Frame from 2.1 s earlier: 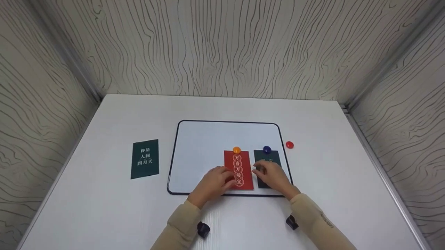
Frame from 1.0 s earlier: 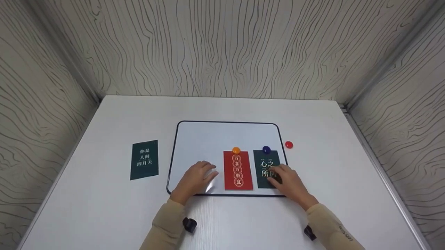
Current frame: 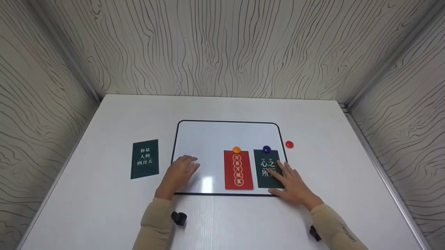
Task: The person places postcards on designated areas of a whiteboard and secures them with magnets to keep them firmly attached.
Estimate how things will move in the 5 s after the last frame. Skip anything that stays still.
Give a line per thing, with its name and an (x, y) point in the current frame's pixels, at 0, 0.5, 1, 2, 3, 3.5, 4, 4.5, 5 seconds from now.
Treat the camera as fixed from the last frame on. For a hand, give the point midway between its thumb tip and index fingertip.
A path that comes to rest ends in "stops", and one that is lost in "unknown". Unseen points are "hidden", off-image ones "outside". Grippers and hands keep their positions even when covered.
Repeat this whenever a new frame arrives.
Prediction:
left hand: (204, 168) (195, 165) (188, 163) (171, 164) (152, 167) (144, 169) (141, 172) stops

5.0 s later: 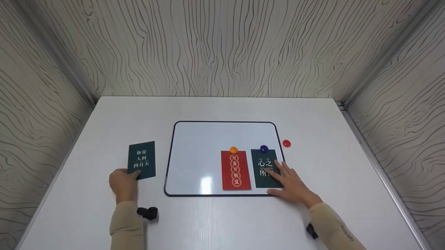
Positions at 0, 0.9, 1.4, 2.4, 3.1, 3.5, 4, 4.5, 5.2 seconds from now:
dark green postcard with three lines of text: (142, 160) (141, 158) (142, 157) (149, 153) (156, 153) (159, 152) (163, 153) (168, 154) (177, 155)
left hand: (139, 177) (134, 175) (137, 173) (142, 169) (148, 168) (150, 167) (154, 167) (160, 168) (169, 169)

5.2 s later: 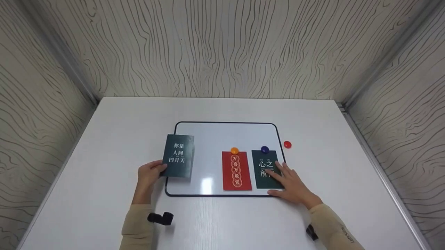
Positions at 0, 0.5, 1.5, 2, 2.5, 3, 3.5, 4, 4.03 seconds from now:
dark green postcard with three lines of text: (178, 156) (182, 157) (192, 160) (193, 164) (196, 166) (198, 167) stops
left hand: (170, 169) (175, 170) (184, 173) (187, 176) (189, 178) (191, 180) (191, 182) stops

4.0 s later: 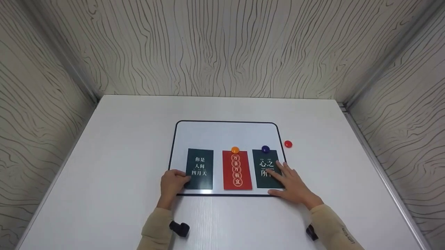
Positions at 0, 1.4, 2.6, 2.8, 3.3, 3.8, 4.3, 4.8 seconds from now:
left hand: (193, 183) (192, 180) (209, 183) stops
right hand: (272, 186) (272, 186) (278, 179) (280, 175) (284, 172) (289, 166) (291, 161) (293, 157)

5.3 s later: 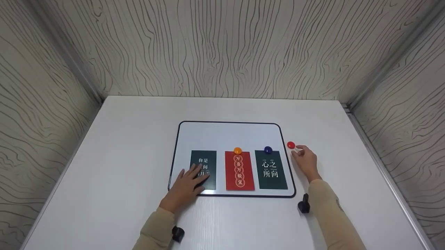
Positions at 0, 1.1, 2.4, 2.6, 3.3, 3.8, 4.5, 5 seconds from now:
red round magnet: (291, 145) (291, 145) (291, 145) (292, 145) (288, 142) (282, 141) (272, 142) (266, 143)
right hand: (300, 155) (298, 151) (297, 151) (297, 151) (293, 149) (288, 147) (277, 149) (271, 150)

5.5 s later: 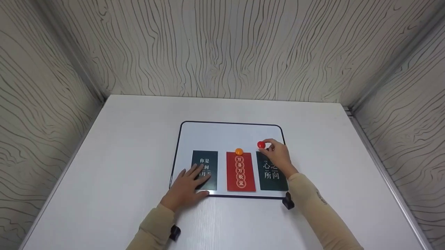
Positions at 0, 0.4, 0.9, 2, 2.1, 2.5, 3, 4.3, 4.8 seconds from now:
red round magnet: (261, 144) (254, 146) (248, 146) (236, 146) (235, 147) (230, 148) (225, 150) (213, 151) (210, 150)
right hand: (266, 151) (259, 153) (252, 154) (241, 154) (240, 154) (235, 154) (230, 156) (218, 157) (215, 156)

